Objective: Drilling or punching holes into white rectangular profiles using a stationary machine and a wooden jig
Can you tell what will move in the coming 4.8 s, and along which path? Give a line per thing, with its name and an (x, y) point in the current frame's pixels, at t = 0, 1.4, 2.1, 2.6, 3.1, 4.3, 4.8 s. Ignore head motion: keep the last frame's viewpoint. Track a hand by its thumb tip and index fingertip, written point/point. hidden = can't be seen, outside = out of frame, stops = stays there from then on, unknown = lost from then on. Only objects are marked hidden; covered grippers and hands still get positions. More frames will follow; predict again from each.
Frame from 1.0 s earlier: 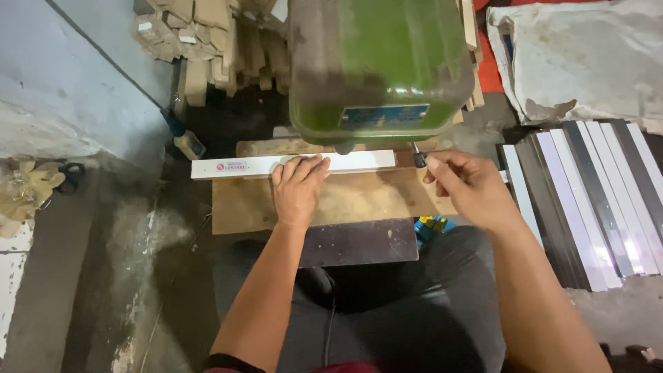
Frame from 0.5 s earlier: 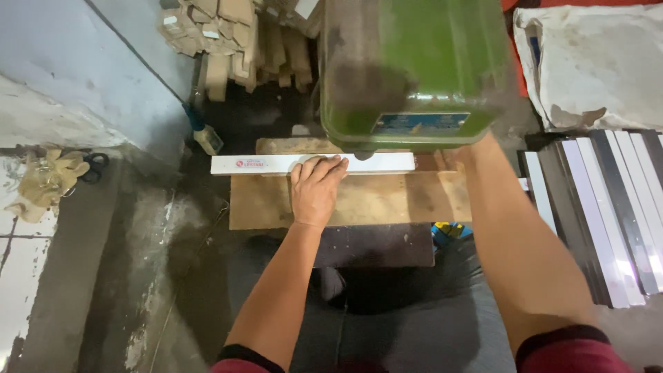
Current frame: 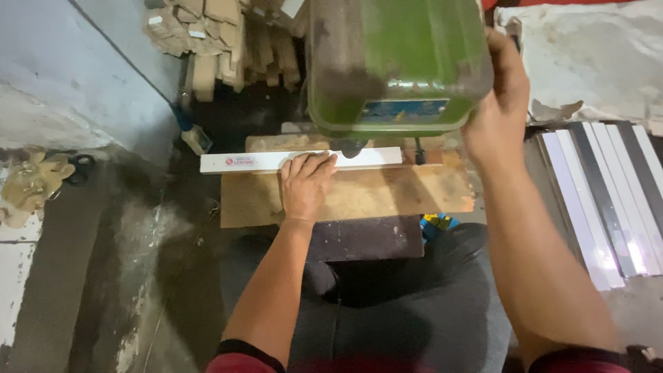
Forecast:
white rectangular profile with red logo: (300, 160) (302, 161) (302, 164) (304, 161) (261, 166) stops
drill press feed handle with black knobs: (495, 57) (484, 113) (444, 142) (427, 155) (427, 155) (419, 156) (444, 137)
left hand: (330, 169)/(337, 161) (334, 170)/(333, 159) (334, 172)/(332, 160) (234, 162)/(199, 157) (182, 170)/(157, 167) (340, 172)/(338, 159) (337, 173)/(337, 161)
right hand: (468, 60)/(462, 38) (471, 117)/(469, 101) (431, 145)/(423, 137) (403, 171)/(400, 174) (361, 168)/(362, 165) (425, 158)/(419, 175) (424, 91)/(421, 81)

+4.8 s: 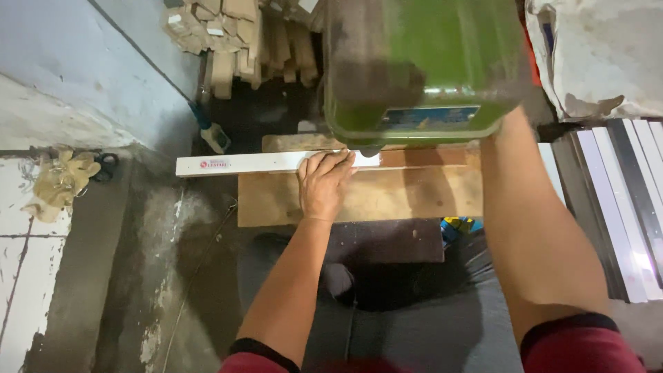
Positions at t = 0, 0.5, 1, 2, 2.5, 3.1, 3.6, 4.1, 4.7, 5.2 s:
white rectangular profile with red logo: (278, 162) (279, 161) (276, 162) (279, 161) (278, 161) (280, 161) (330, 167) (435, 160) (434, 159) (429, 154)
drill press feed handle with black knobs: (470, 135) (522, 102) (479, 138) (528, 93) (487, 128) (458, 153) (458, 153) (458, 153) (458, 153) (457, 146)
left hand: (355, 170)/(355, 158) (355, 166)/(356, 154) (358, 167)/(350, 154) (356, 166)/(352, 156) (356, 168)/(352, 155) (238, 149)/(206, 137) (250, 168)/(219, 168) (353, 165)/(344, 156) (355, 161)/(351, 150) (354, 162)/(351, 150)
right hand: (450, 85)/(447, 74) (503, 100)/(511, 56) (480, 159)/(487, 135) (515, 92)/(517, 77) (454, 110)/(453, 97) (397, 171)/(392, 167) (434, 174)/(430, 164) (538, 150)/(539, 159) (508, 149)/(504, 145) (442, 146)/(445, 151)

